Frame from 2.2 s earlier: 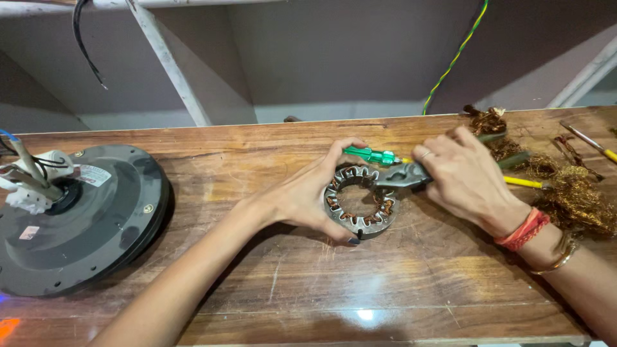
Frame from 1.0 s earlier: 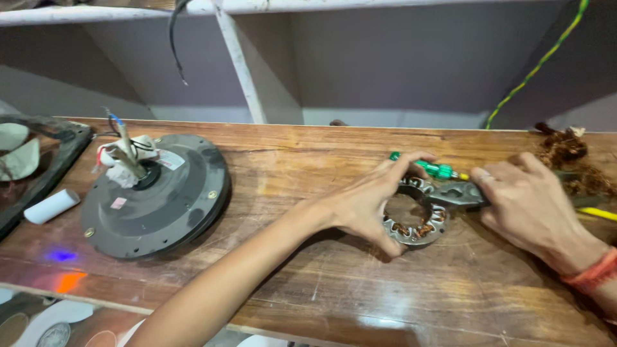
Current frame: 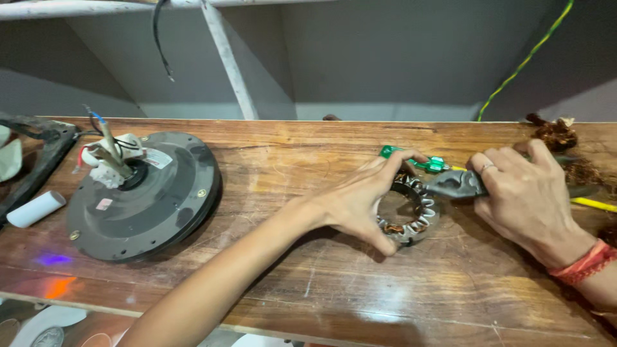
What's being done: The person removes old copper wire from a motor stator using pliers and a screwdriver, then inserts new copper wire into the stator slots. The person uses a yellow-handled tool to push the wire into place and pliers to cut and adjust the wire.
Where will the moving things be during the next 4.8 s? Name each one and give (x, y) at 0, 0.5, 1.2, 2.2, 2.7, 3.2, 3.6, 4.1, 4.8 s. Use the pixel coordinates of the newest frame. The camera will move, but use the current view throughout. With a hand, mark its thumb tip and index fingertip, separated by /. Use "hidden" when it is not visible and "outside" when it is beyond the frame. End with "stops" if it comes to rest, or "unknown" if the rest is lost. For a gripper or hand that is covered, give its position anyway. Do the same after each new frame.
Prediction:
pliers with dark green handles: (477, 184) (463, 193) (475, 183) (462, 191) (462, 190) (461, 188) (468, 184) (459, 188) (466, 183)
left hand: (392, 253)/(425, 157) (393, 249)/(425, 150) (397, 259)/(421, 152) (393, 252)/(426, 141) (397, 254)/(422, 149) (402, 248)/(417, 141) (396, 257)/(421, 151) (393, 254)/(420, 144) (376, 258)/(405, 141)
right hand: (486, 189)/(483, 173) (472, 196)/(463, 171) (486, 187)/(479, 171) (473, 201)/(457, 170) (469, 202)/(455, 169) (471, 200)/(460, 170) (476, 191)/(467, 168) (474, 195)/(463, 167) (477, 191)/(469, 168)

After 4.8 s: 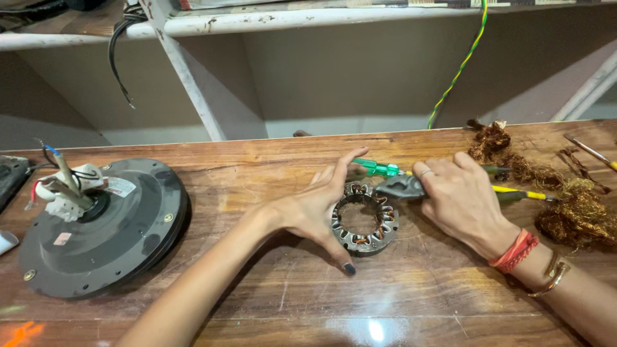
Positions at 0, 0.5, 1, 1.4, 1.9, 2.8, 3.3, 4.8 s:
pliers with dark green handles: (420, 187) (416, 191) (424, 185) (414, 192) (425, 186) (428, 181) (420, 187) (568, 151)
left hand: (343, 265)/(361, 152) (349, 261)/(363, 153) (351, 263)/(367, 163) (346, 256)/(357, 155) (352, 259)/(364, 150) (350, 256)/(371, 152) (353, 260)/(367, 153) (339, 254)/(367, 159)
right hand: (431, 193)/(422, 173) (427, 199)/(412, 172) (432, 195)/(421, 178) (427, 199)/(412, 172) (433, 193)/(425, 175) (436, 190)/(429, 170) (432, 189)/(423, 172) (539, 141)/(559, 133)

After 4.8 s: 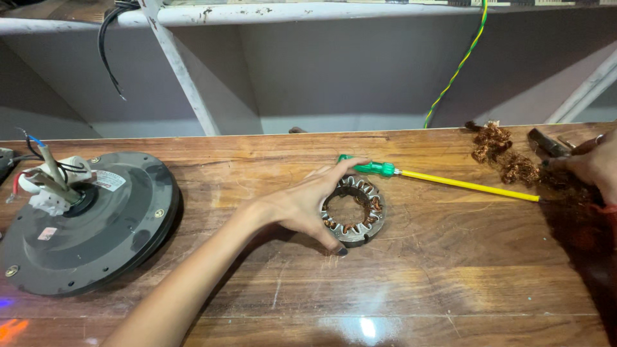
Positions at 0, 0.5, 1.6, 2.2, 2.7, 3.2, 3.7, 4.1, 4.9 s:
ring-shaped motor stator with copper windings: (352, 210) (352, 211) (358, 206) (362, 202) stops
pliers with dark green handles: (564, 154) (577, 169) stops
long yellow screwdriver with green handle: (453, 183) (435, 178) (468, 114) (464, 119) (470, 133) (473, 140) (468, 133) (472, 134) (475, 133)
left hand: (336, 253)/(365, 158) (336, 252)/(368, 159) (355, 250)/(363, 152) (361, 241)/(350, 135) (367, 243)/(354, 138) (365, 242)/(356, 140) (367, 243)/(359, 142) stops
right hand: (536, 143)/(555, 136) (437, 186)/(441, 178) (475, 100)/(468, 101) (394, 160)/(389, 159) (403, 157)/(401, 160) stops

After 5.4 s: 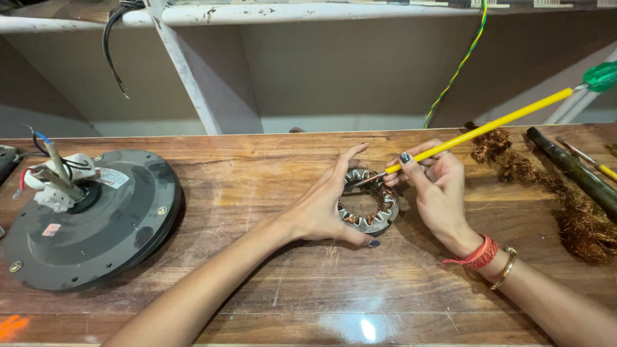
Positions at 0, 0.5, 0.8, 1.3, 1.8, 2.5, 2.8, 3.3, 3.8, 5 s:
long yellow screwdriver with green handle: (475, 133) (494, 129) (497, 126) (499, 127) (494, 127) (480, 128) stops
left hand: (369, 244)/(364, 143) (356, 241)/(348, 142) (357, 246)/(354, 147) (360, 237)/(359, 143) (363, 240)/(360, 146) (364, 237)/(362, 145) (365, 239)/(364, 147) (368, 242)/(358, 145) (360, 245)/(356, 143) (359, 242)/(359, 149)
right hand: (406, 157)/(405, 158) (421, 148)/(421, 150) (421, 147)/(424, 147) (424, 148)/(426, 147) (414, 152)/(418, 150) (409, 155)/(411, 154) (407, 157)/(408, 155) (408, 157)/(410, 156) (411, 154)/(413, 152) (408, 157)/(408, 156)

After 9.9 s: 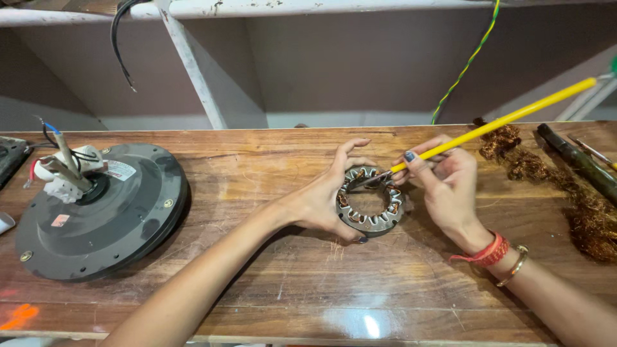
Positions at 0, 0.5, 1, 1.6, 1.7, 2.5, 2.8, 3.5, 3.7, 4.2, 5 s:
long yellow screwdriver with green handle: (487, 129) (496, 129) (490, 130) (494, 127) (484, 125) (495, 127) (496, 123) (500, 126) (498, 124) (497, 124) (506, 125)
left hand: (359, 242)/(368, 140) (361, 241)/(360, 131) (358, 235)/(363, 136) (366, 241)/(359, 131) (366, 236)/(360, 131) (364, 237)/(361, 131) (360, 233)/(352, 125) (360, 237)/(357, 127) (367, 236)/(359, 129) (360, 234)/(362, 132) (367, 228)/(371, 148)
right hand: (412, 154)/(412, 152) (415, 151)/(416, 150) (408, 156)/(409, 155) (412, 151)/(413, 150) (412, 152)/(412, 151) (415, 150)/(417, 149) (414, 151)/(415, 149) (418, 147)/(420, 146) (417, 146)/(419, 145) (415, 148)/(417, 147) (433, 136)/(434, 135)

